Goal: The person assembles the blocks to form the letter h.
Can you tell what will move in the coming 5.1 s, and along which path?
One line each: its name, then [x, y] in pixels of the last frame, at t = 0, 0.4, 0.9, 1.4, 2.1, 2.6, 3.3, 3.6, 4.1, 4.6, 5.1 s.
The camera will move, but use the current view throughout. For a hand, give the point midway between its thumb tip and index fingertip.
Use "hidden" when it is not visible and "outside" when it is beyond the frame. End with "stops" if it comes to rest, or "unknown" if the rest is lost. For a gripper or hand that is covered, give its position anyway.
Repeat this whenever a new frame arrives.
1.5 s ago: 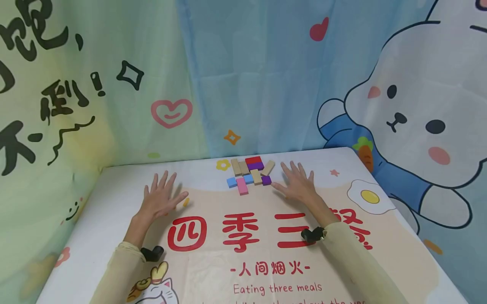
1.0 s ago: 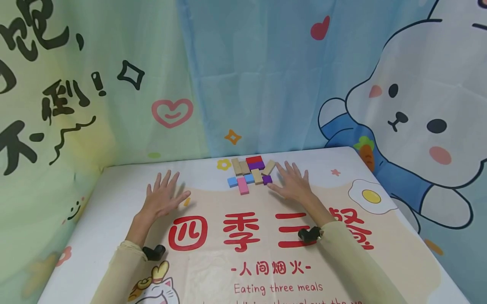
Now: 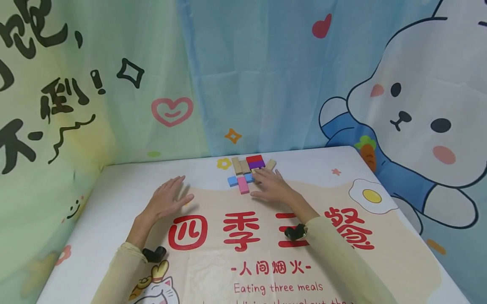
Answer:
pink rectangular block: [243, 185] [243, 185] [243, 185] [243, 185] [243, 184] [236, 189] [209, 208] [198, 223] [188, 229] stops
left hand: [196, 186] [199, 191] [199, 195] [199, 198] [195, 202] [194, 206] [192, 215] [191, 219] [192, 226] [196, 227] [196, 229]
right hand: [257, 183] [249, 186] [247, 186] [248, 185] [248, 183] [240, 189] [214, 209] [204, 223] [195, 228] [204, 216] [235, 180]

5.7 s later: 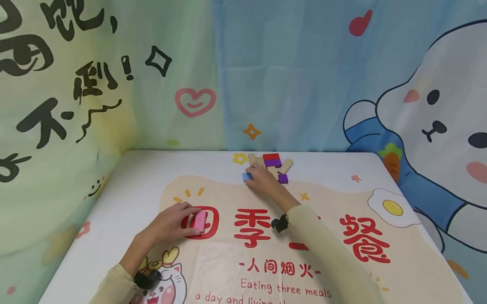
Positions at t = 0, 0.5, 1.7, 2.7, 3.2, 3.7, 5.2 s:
light blue square block: [247, 177] [247, 177] [217, 190] [203, 205] stops
right hand: [251, 175] [252, 175] [224, 190] [209, 206] [209, 207] [210, 207] [242, 174]

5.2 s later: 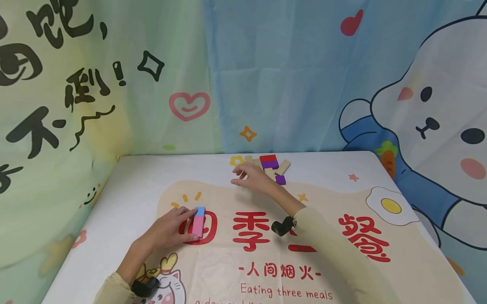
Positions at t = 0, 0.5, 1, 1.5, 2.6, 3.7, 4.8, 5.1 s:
light blue square block: [261, 178] [261, 178] [261, 178] [261, 177] [257, 179] [219, 187] [201, 200] [199, 202]
right hand: [239, 176] [265, 170] [267, 174] [265, 177] [261, 178] [225, 188] [206, 200] [205, 201]

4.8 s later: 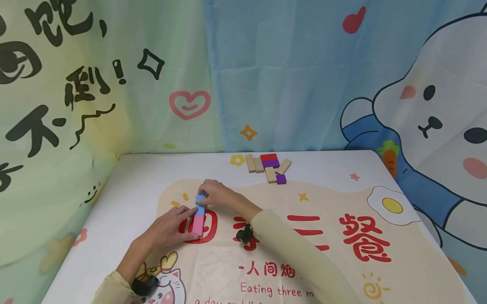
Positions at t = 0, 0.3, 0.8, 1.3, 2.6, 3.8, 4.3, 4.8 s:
right hand: [206, 199] [205, 200] [205, 201] [206, 201] [254, 187] [285, 177] stops

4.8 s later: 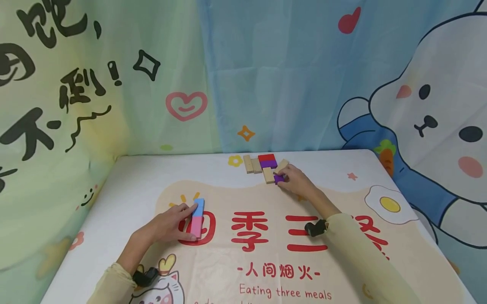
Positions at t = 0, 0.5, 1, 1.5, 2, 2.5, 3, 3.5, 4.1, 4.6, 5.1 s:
purple square block: [279, 179] [279, 179] [279, 180] [269, 172] [214, 184] [198, 192] stops
right hand: [283, 178] [283, 179] [284, 179] [274, 173] [223, 185] [206, 192] [207, 192] [207, 193] [207, 190] [253, 169] [273, 172]

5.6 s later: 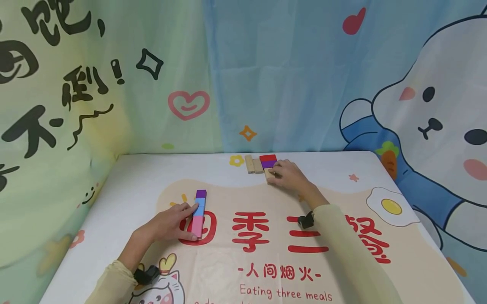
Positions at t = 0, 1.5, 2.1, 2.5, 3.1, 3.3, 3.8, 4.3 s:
plain wooden rectangular block: [269, 175] [222, 177] [201, 181] stops
right hand: [273, 176] [228, 177] [208, 182] [209, 182] [208, 184] [208, 185] [214, 179] [262, 180]

